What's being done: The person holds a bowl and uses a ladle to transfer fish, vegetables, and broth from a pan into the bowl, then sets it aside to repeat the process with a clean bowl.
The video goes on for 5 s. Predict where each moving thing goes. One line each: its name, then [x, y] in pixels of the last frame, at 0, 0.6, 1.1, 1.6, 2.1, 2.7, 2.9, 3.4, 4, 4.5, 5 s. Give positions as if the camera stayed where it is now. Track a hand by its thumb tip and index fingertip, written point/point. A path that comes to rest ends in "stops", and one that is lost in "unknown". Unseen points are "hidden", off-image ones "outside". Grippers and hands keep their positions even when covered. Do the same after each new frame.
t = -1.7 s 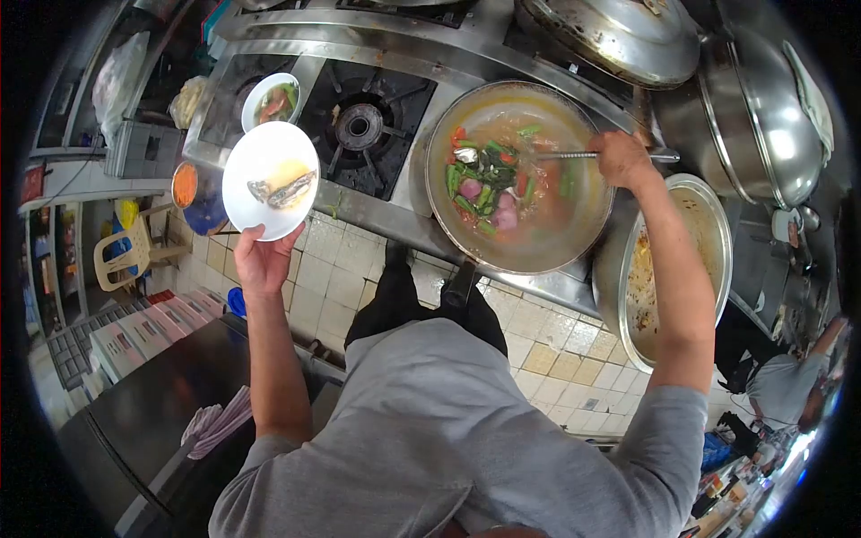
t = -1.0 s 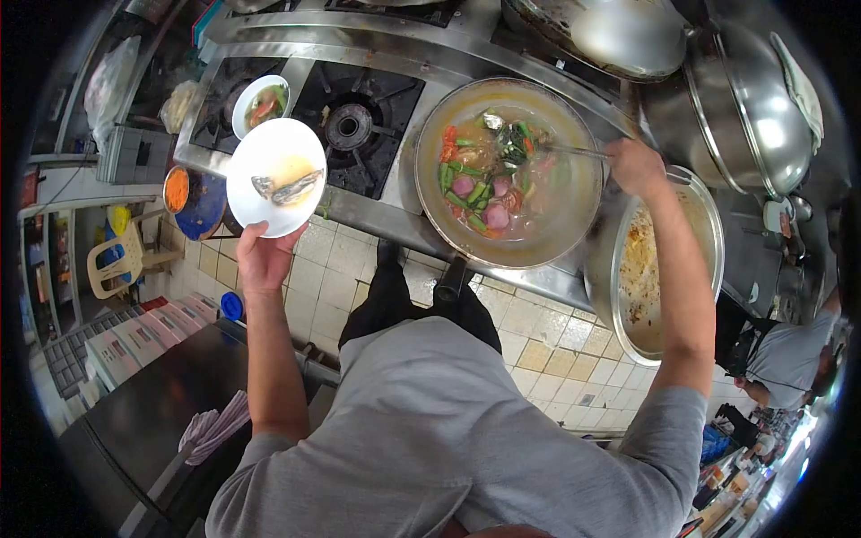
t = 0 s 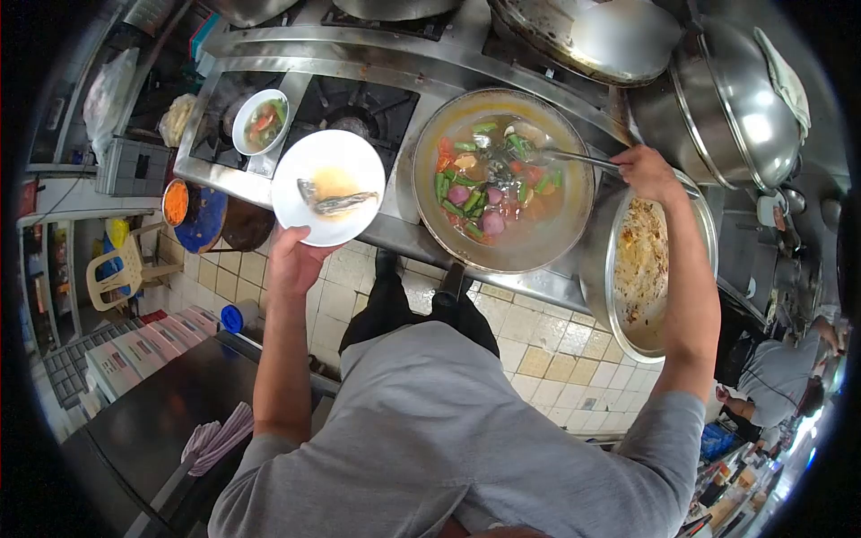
large white bowl: [328, 187] [487, 172] [460, 163] [314, 161] [305, 165] [309, 155] [307, 162] [307, 173] [322, 167] [335, 174] [333, 192]
long metal ladle: [588, 160] [614, 173] [618, 140] [583, 174] [547, 204] [572, 213] [552, 207] [549, 223] [567, 215] [558, 210] [532, 215]
left hand: [307, 227]/[312, 192] [458, 199]/[457, 155] [428, 193]/[430, 148] [294, 203]/[304, 170] [284, 206]/[295, 174] [286, 194]/[298, 163] [284, 200]/[298, 168] [284, 210]/[296, 177] [296, 204]/[310, 173] [308, 211]/[321, 179] [307, 225]/[318, 191]
right hand: [622, 170]/[614, 162] [678, 196]/[666, 179] [669, 198]/[661, 169] [609, 193]/[610, 193] [576, 234]/[571, 217] [598, 247]/[596, 237] [571, 230]/[571, 228] [576, 229]/[563, 223] [597, 233]/[585, 223] [596, 235]/[586, 223] [564, 246]/[556, 231]

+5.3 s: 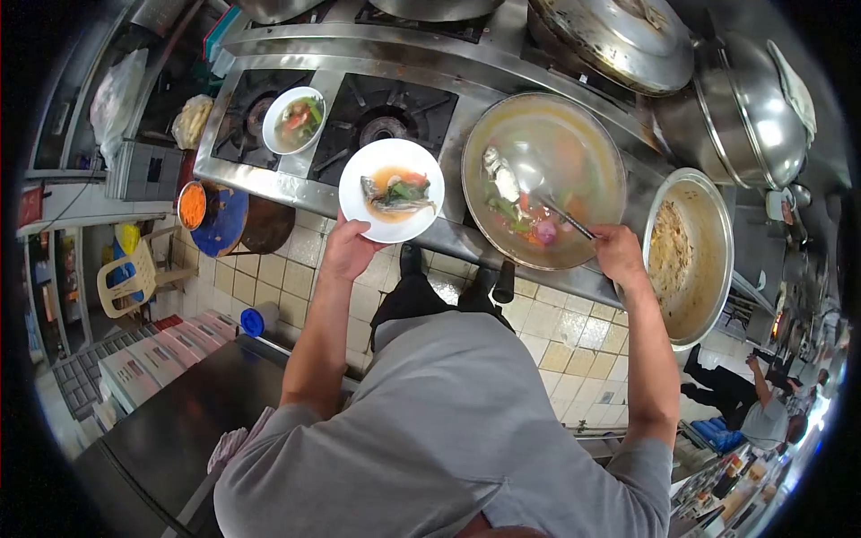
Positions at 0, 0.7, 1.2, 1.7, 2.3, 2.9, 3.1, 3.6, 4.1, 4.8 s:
large white bowl: [391, 190] [526, 186] [517, 181] [379, 154] [374, 155] [404, 158] [417, 154] [464, 164] [544, 176] [459, 118]
long metal ladle: [573, 223] [641, 220] [642, 201] [618, 208] [573, 231] [578, 195] [575, 200] [606, 223] [624, 255] [611, 293]
left hand: [365, 223]/[371, 192] [498, 206]/[494, 162] [485, 203]/[488, 164] [352, 189]/[364, 157] [339, 189]/[355, 155] [368, 189]/[384, 163] [380, 181]/[401, 160] [426, 179]/[442, 164] [520, 187]/[530, 176] [426, 138]/[440, 121]
right hand: [601, 241]/[591, 229] [682, 261]/[672, 243] [672, 247]/[666, 223] [612, 250]/[616, 244] [590, 237]/[580, 222] [613, 231]/[607, 230] [610, 231]/[606, 230] [644, 267]/[638, 263] [673, 309]/[667, 301] [625, 322]/[629, 318]

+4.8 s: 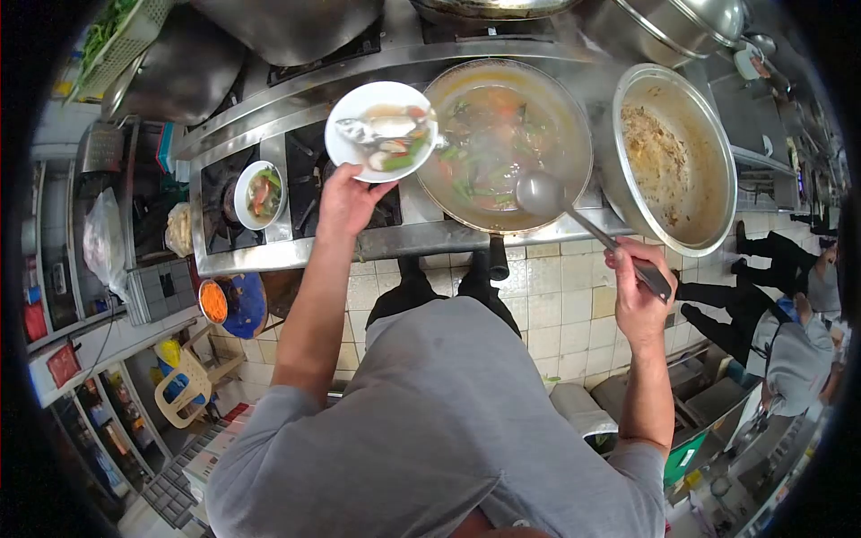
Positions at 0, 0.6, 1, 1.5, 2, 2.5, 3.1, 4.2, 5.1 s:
large white bowl: [381, 132] [347, 152] [352, 154] [417, 147] [463, 145] [385, 134] [321, 156] [323, 161] [321, 167]
long metal ladle: [592, 230] [592, 178] [564, 171] [587, 162] [558, 190] [587, 224] [544, 187] [517, 151] [553, 164]
left hand: [359, 165]/[368, 142] [325, 189]/[335, 163] [329, 191]/[344, 167] [390, 176]/[402, 155] [437, 168]/[450, 149] [361, 169]/[373, 145] [304, 194]/[309, 167] [305, 198]/[310, 173] [303, 207]/[308, 177]
right hand: [619, 254]/[622, 248] [602, 197]/[607, 195] [601, 196]/[601, 196] [652, 207]/[649, 203] [605, 275]/[615, 266] [622, 245]/[625, 241] [586, 175]/[583, 184] [535, 198]/[534, 191] [593, 175]/[593, 177]

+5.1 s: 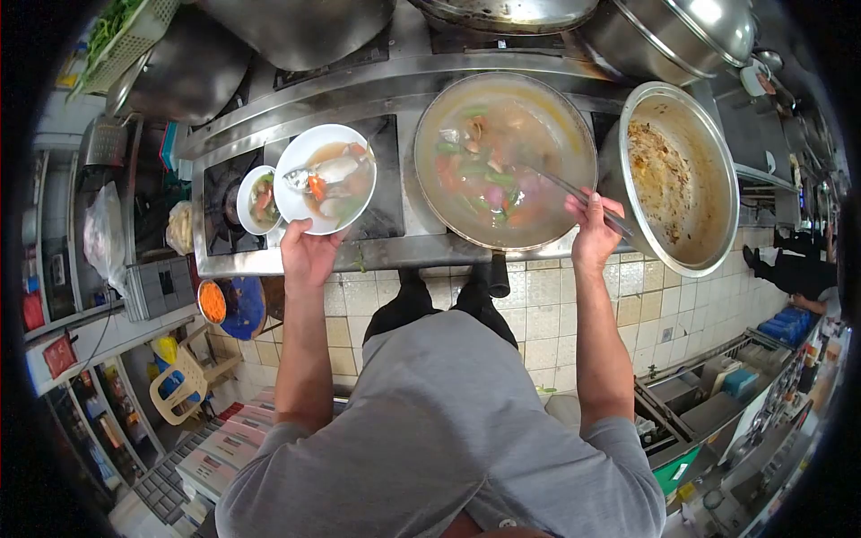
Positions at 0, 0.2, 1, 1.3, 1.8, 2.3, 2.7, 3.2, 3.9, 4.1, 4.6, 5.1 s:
large white bowl: [326, 179] [326, 180] [443, 165] [480, 160] [455, 160] [456, 150] [443, 144] [367, 150] [367, 176] [410, 174] [492, 158] [473, 148]
long metal ladle: [558, 183] [564, 186] [621, 172] [602, 200] [556, 218] [547, 246] [538, 231] [599, 181] [577, 196] [592, 191] [584, 209] [569, 250]
left hand: [307, 219]/[312, 188] [308, 220]/[315, 188] [414, 194]/[427, 171] [450, 184]/[463, 163] [425, 183]/[438, 161] [429, 176]/[446, 158] [419, 174]/[436, 153] [345, 187]/[354, 161] [336, 205]/[348, 177] [374, 197]/[388, 173] [458, 173]/[471, 156] [436, 161]/[451, 150]
right hand: [597, 196]/[597, 198] [611, 204]/[609, 205] [712, 234]/[703, 226] [688, 244]/[683, 238] [585, 327]/[606, 321] [569, 350]/[572, 374] [566, 355]/[574, 380] [601, 224]/[606, 226] [619, 225]/[619, 225] [644, 233]/[642, 229] [638, 281]/[646, 273] [604, 366]/[619, 356]

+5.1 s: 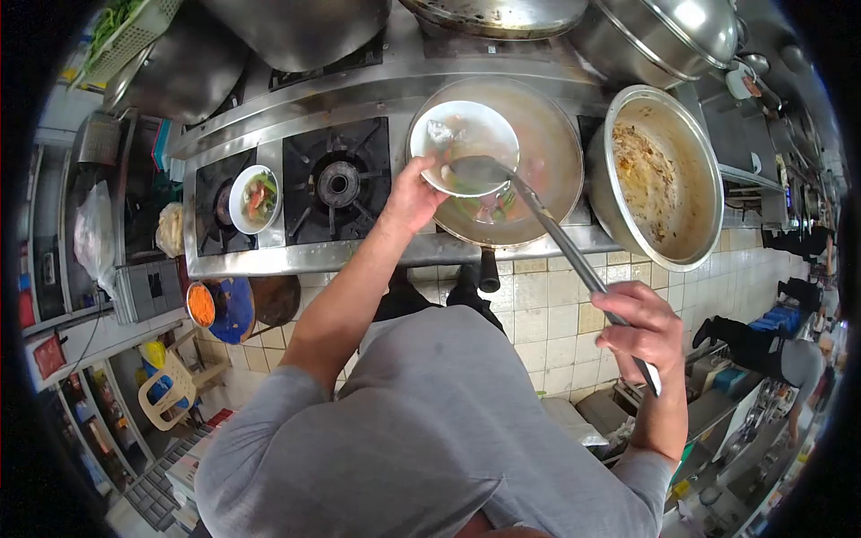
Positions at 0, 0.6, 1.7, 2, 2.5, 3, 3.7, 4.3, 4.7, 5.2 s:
large white bowl: [464, 147] [382, 132] [338, 166] [357, 173] [457, 174] [405, 159] [346, 169] [374, 174] [436, 165] [420, 157]
long metal ladle: [558, 235] [583, 241] [547, 225] [579, 223] [565, 223] [595, 176] [539, 187] [565, 176] [592, 171] [578, 168]
left hand: [429, 158]/[442, 149] [349, 153]/[360, 134] [307, 196]/[321, 164] [322, 202]/[339, 175] [422, 190]/[435, 172] [370, 183]/[385, 160] [314, 197]/[326, 170] [338, 199]/[354, 176] [400, 185]/[413, 168] [386, 181]/[398, 154]
right hand: [597, 347]/[611, 335] [594, 259]/[602, 257] [597, 239]/[597, 239] [644, 255]/[641, 253] [630, 285]/[637, 273] [603, 216]/[611, 219] [575, 202]/[576, 203] [613, 201]/[612, 200] [669, 209]/[662, 205] [603, 236]/[611, 228]

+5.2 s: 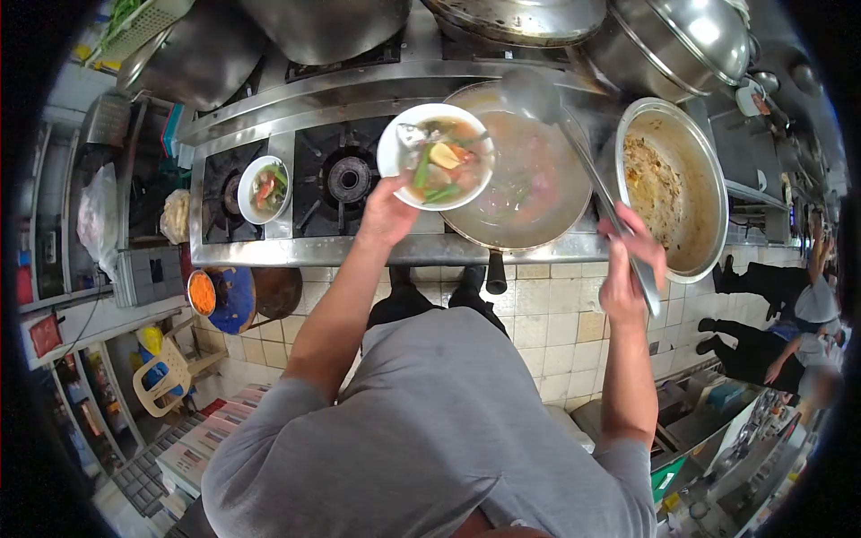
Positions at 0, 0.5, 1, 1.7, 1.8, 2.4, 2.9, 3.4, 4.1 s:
large white bowl: [436, 156] [346, 168] [370, 177] [478, 154] [477, 153] [382, 153] [374, 161] [452, 158] [421, 148]
long metal ladle: [592, 175] [558, 185] [572, 182] [609, 190] [613, 182] [568, 188] [568, 187] [608, 172] [589, 172]
left hand: [401, 178]/[413, 152] [313, 199]/[324, 167] [333, 203]/[350, 173] [442, 166]/[464, 146] [442, 165]/[462, 145] [346, 179]/[361, 150] [336, 187]/[352, 163] [413, 177]/[430, 158] [385, 171]/[402, 144]
right hand: [613, 243]/[621, 235] [581, 197]/[582, 198] [616, 205]/[615, 204] [673, 252]/[674, 247] [661, 267]/[671, 257] [593, 208]/[594, 210] [615, 212]/[614, 212] [690, 218]/[680, 213] [593, 205]/[595, 205]

